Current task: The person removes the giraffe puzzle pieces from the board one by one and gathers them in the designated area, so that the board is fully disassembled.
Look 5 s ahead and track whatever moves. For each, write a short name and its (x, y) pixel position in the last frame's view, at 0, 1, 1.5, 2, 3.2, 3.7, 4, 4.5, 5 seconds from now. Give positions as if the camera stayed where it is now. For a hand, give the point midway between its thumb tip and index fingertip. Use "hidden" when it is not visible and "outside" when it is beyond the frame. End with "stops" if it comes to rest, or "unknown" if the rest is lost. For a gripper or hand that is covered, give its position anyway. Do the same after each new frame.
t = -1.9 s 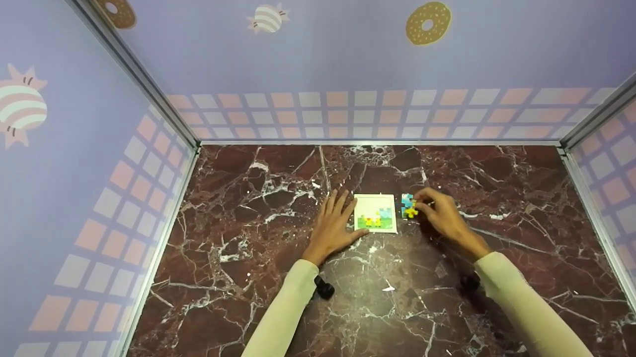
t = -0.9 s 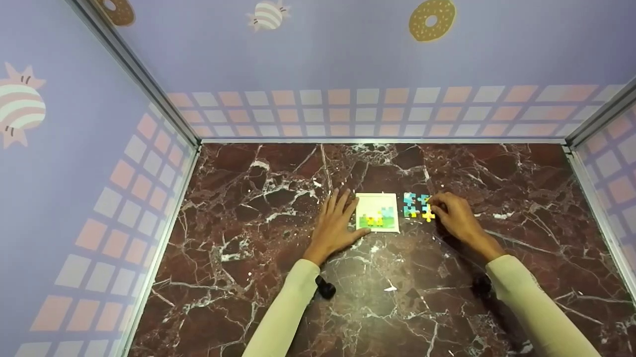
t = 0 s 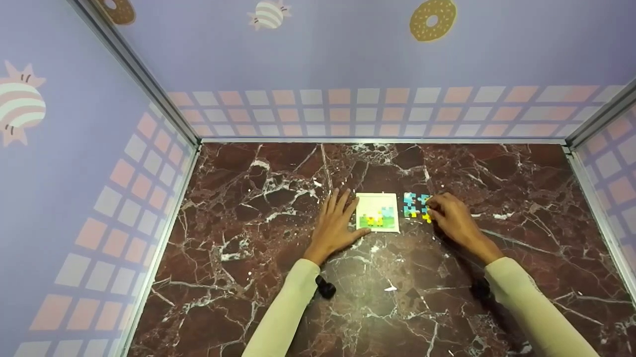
light blue puzzle piece: (388, 212) (388, 212) (387, 212) (388, 212) (427, 210) (442, 212) (444, 214) (444, 216) hidden
right hand: (424, 204) (393, 210) (387, 210) (387, 209) (429, 204) (444, 207) (446, 207) (444, 206) (430, 210)

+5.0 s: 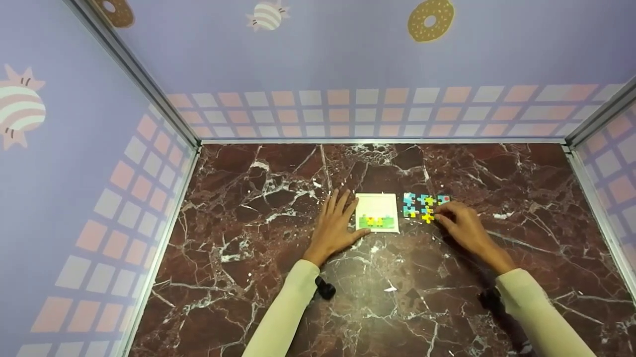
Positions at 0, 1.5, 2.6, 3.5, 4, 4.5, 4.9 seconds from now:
green corner puzzle piece: (363, 222) (362, 223) (363, 222) (364, 222) (384, 220) (405, 224) (408, 228)
right hand: (430, 210) (360, 218) (361, 216) (363, 214) (383, 210) (403, 216) (406, 219)

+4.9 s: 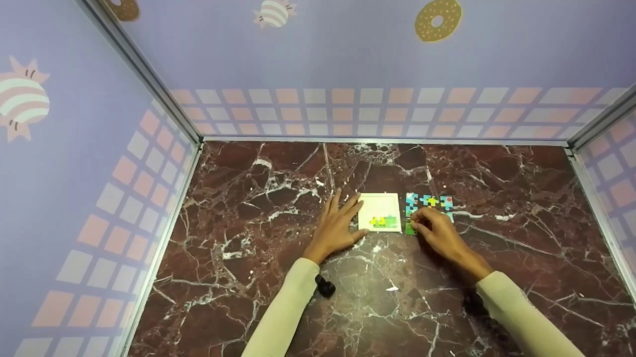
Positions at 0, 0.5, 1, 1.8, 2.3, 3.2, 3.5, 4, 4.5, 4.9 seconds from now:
yellow and green puzzle piece: (379, 221) (379, 221) (379, 221) (379, 221) (378, 222) (378, 222) (379, 222) (393, 220) (419, 222) (426, 226)
right hand: (408, 219) (408, 218) (406, 216) (381, 219) (379, 219) (378, 218) (381, 217) (397, 214) (421, 215) (429, 219)

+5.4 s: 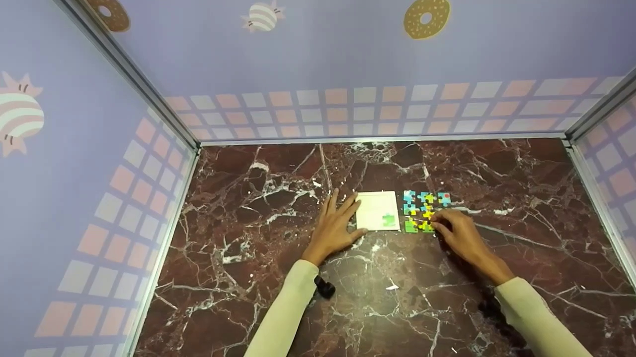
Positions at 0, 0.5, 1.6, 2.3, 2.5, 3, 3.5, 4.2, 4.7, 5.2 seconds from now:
green and blue corner puzzle piece: (389, 220) (389, 220) (389, 220) (388, 220) (388, 220) (388, 220) (388, 219) (394, 216) (422, 217) (440, 221)
right hand: (427, 218) (429, 217) (395, 216) (386, 216) (386, 216) (385, 214) (384, 214) (391, 211) (420, 211) (438, 215)

